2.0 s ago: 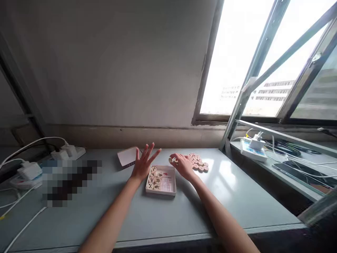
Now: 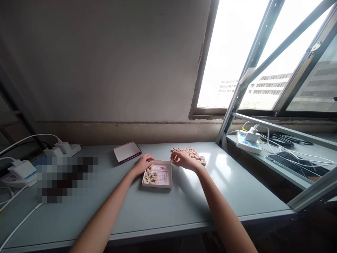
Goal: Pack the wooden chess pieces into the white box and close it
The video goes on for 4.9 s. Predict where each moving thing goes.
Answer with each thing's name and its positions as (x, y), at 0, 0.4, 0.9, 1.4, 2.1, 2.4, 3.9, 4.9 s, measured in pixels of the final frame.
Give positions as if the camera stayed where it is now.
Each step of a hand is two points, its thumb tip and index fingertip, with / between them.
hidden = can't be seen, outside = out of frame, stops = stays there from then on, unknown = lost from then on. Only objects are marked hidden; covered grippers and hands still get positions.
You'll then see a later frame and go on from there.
white box: (157, 175) (157, 173) (155, 180) stops
round wooden chess piece: (154, 175) (154, 175) (160, 165) (178, 161) hidden hidden hidden hidden
round wooden chess piece: (153, 181) (153, 181) (153, 181) (153, 181) (146, 187) (155, 170) hidden hidden
round wooden chess piece: (147, 180) (147, 180) (147, 180) (147, 180) (147, 180) (147, 180) (147, 180) (159, 167)
left hand: (152, 161)/(154, 161) (149, 160)/(151, 160) (152, 164)/(155, 164) (153, 166)/(155, 166) (156, 161)/(156, 145) (155, 160)/(155, 146) (152, 161)/(152, 161) (154, 162)/(152, 166)
right hand: (174, 162)/(172, 160) (172, 159)/(168, 158) (157, 169)/(156, 166) (177, 162)/(173, 161) (154, 195)/(148, 186) (157, 176)/(156, 170) (151, 182)/(146, 178) (159, 175)/(157, 169)

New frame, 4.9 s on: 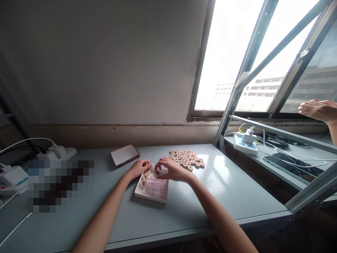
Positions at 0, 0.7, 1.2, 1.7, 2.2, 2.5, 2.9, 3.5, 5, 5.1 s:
white box: (153, 186) (153, 189) (153, 188) (153, 188) (153, 188) (153, 188) (149, 191) stops
round wooden chess piece: (158, 172) (173, 170) (173, 169) hidden hidden hidden hidden hidden hidden hidden
left hand: (153, 165)/(150, 169) (153, 169)/(152, 171) (152, 168)/(151, 170) (147, 155)/(152, 158) (147, 155)/(151, 160) (149, 156)/(152, 161) (148, 157)/(153, 160) (149, 157)/(154, 159) (141, 156)/(141, 155) (141, 156)/(141, 157)
right hand: (157, 179)/(156, 173) (175, 173)/(173, 173) (174, 171)/(173, 172) (175, 168)/(173, 166) (164, 170)/(164, 168) (149, 182)/(156, 182) (149, 174)/(142, 172) (152, 168)/(156, 181) (147, 181)/(144, 182) (146, 187)/(139, 183)

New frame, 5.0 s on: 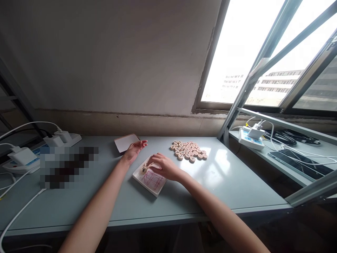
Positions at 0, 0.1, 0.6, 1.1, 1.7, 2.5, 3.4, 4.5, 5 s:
round wooden chess piece: (144, 169) (144, 170) (149, 174) (175, 156) hidden hidden hidden hidden hidden
round wooden chess piece: (149, 165) (149, 165) (149, 165) (149, 165) (149, 165) (150, 173) (148, 165) (167, 151) hidden
right hand: (150, 168)/(148, 169) (149, 174)/(143, 170) (147, 178)/(147, 176) (172, 158)/(171, 157) (168, 156)/(163, 156) (152, 177)/(149, 176) (152, 166)/(144, 166) (163, 152)/(161, 148) (172, 153)/(171, 151)

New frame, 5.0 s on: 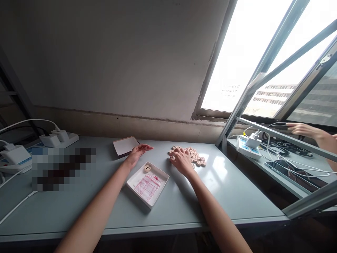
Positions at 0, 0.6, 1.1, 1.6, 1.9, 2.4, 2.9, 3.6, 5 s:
white box: (148, 185) (148, 185) (148, 185) (148, 185) (148, 185) (146, 174) (150, 165) (151, 169) (157, 172)
folded red-lined chessboard sheet: (147, 186) (147, 186) (147, 186) (147, 186) (147, 186) (153, 182) (180, 177) (157, 169) (156, 174)
round wooden chess piece: (147, 168) (149, 171) (159, 162) (177, 162) hidden hidden hidden hidden hidden
left hand: (148, 148)/(149, 147) (148, 149)/(148, 147) (149, 150)/(148, 147) (147, 148)/(145, 149) (149, 149)/(148, 139) (148, 160)/(156, 153) (144, 156)/(151, 156) (152, 151)/(154, 151) (157, 167)/(159, 149)
right hand: (172, 158)/(171, 156) (151, 174)/(150, 169) (157, 165)/(157, 161) (173, 166)/(173, 162) (167, 167)/(165, 164) (154, 180)/(155, 179) (181, 170)/(177, 168) (160, 163)/(157, 159) (159, 168)/(157, 166)

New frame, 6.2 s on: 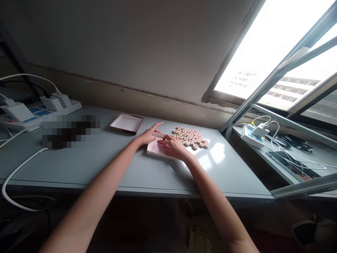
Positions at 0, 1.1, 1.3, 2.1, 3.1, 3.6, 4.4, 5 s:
white box: (162, 148) (161, 148) (161, 148) (161, 149) (171, 156) (170, 155) (166, 153) (167, 154)
folded red-lined chessboard sheet: (159, 148) (167, 154) stops
round wooden chess piece: hidden hidden hidden (182, 140) (164, 141) (161, 143) stops
left hand: (157, 139)/(163, 124) (155, 141)/(162, 131) (155, 140)/(162, 131) (158, 135)/(156, 135) (165, 138)/(163, 142) (166, 141)/(163, 142) (164, 139)/(161, 140) (165, 137)/(160, 141)
right hand: (163, 145)/(157, 142) (171, 137)/(166, 136) (179, 139)/(178, 136) (176, 141)/(176, 139) (166, 142)/(167, 144) (178, 134)/(177, 134) (178, 134)/(175, 130) (181, 135)/(181, 134)

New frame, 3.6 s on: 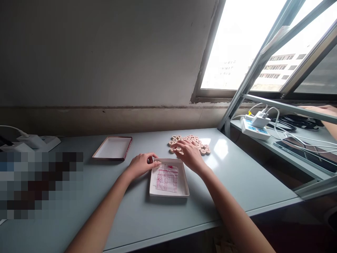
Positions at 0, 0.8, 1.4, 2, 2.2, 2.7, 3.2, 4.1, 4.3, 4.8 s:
white box: (169, 178) (164, 176) (165, 177) (166, 179) (165, 178) (161, 171) stops
round wooden chess piece: (156, 164) (155, 163) (155, 163) (153, 162) (152, 161) stops
round wooden chess piece: hidden hidden (182, 157) (162, 164) (160, 163) (155, 158) stops
round wooden chess piece: hidden hidden hidden hidden hidden hidden (179, 151) (167, 157) (165, 158) (163, 158)
left hand: (161, 163)/(158, 162) (158, 159)/(155, 160) (159, 157)/(154, 162) (159, 161)/(154, 162) (158, 160)/(154, 161) (152, 155)/(148, 158) (154, 159)/(148, 157) stops
right hand: (173, 150)/(171, 149) (172, 149)/(169, 145) (176, 150)/(176, 148) (163, 165)/(167, 165) (163, 163)/(164, 165) (181, 151)/(175, 148) (182, 153)/(175, 150) (165, 158)/(164, 155) (167, 158)/(166, 157) (166, 158)/(162, 154)

